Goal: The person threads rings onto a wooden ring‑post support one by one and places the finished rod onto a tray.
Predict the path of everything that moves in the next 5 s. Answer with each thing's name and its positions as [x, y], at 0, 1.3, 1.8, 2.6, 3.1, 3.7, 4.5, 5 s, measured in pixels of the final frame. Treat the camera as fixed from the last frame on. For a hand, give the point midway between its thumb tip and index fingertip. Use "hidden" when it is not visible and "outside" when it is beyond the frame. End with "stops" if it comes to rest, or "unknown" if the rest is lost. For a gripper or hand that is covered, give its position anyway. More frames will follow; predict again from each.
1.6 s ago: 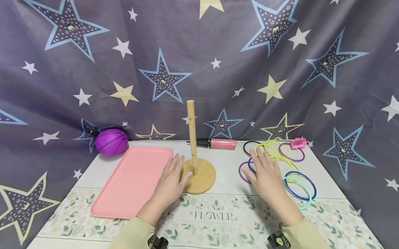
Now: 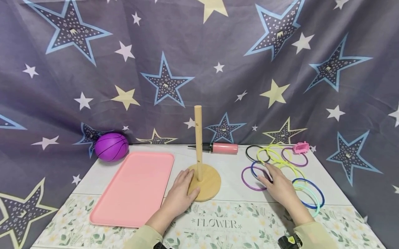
wooden ring post with round base: [200, 164] [207, 167] stops
yellow plastic ring: [269, 158] [270, 160] [269, 160] [254, 160] [246, 148] [244, 135] [227, 121] [212, 122]
right hand: [257, 169] [261, 172] [263, 167] [262, 158] [258, 146] [256, 133] [238, 119] [224, 120]

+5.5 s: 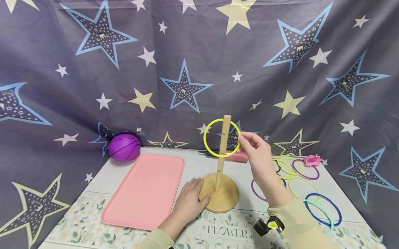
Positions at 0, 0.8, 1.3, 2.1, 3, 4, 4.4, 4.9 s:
yellow plastic ring: [222, 138] [220, 154] [222, 166] [219, 181] [219, 187] stops
right hand: [234, 136] [230, 152] [231, 162] [226, 175] [226, 181] [227, 179] [239, 178] [262, 180]

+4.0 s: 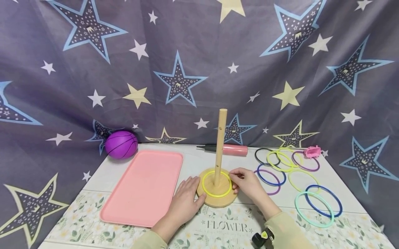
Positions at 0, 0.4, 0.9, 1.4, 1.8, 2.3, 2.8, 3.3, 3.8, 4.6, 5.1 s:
mint green plastic ring: [314, 210] [314, 210] [314, 210] [314, 210] [314, 210] [314, 210] [315, 209] [315, 209] [312, 208] [302, 187] [290, 165]
right hand: [225, 174] [237, 173] [261, 174] [287, 176] [303, 183] [310, 188] [310, 194] [310, 196] [311, 195] [306, 175] [296, 154]

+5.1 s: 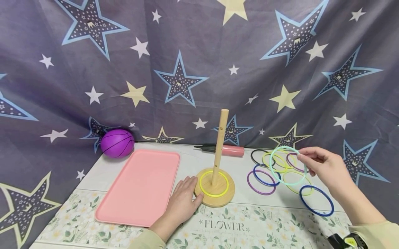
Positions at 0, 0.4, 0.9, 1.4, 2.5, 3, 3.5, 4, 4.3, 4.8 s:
mint green plastic ring: [288, 165] [278, 151] [263, 135] [245, 125] [225, 132] [221, 146] [220, 156] [221, 162] [221, 167] [218, 175]
right hand: [292, 154] [285, 139] [270, 125] [253, 116] [233, 124] [229, 139] [227, 149] [228, 155] [228, 160] [224, 167]

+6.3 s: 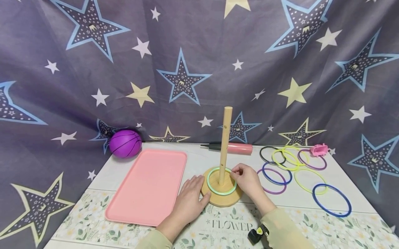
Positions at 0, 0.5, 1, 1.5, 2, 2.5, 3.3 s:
right hand: [227, 172] [227, 172] [229, 174] [229, 175] [236, 168] [264, 164] [316, 170]

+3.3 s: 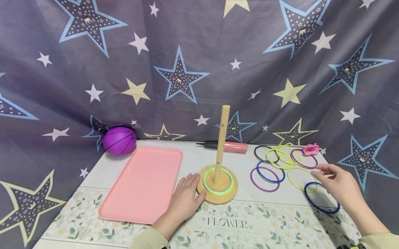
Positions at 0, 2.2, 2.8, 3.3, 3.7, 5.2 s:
dark blue plastic ring: [322, 197] [322, 197] [323, 199] [323, 199] [321, 197] [299, 168]
right hand: [309, 169] [329, 195] [331, 197] [330, 197] [329, 194] [305, 164]

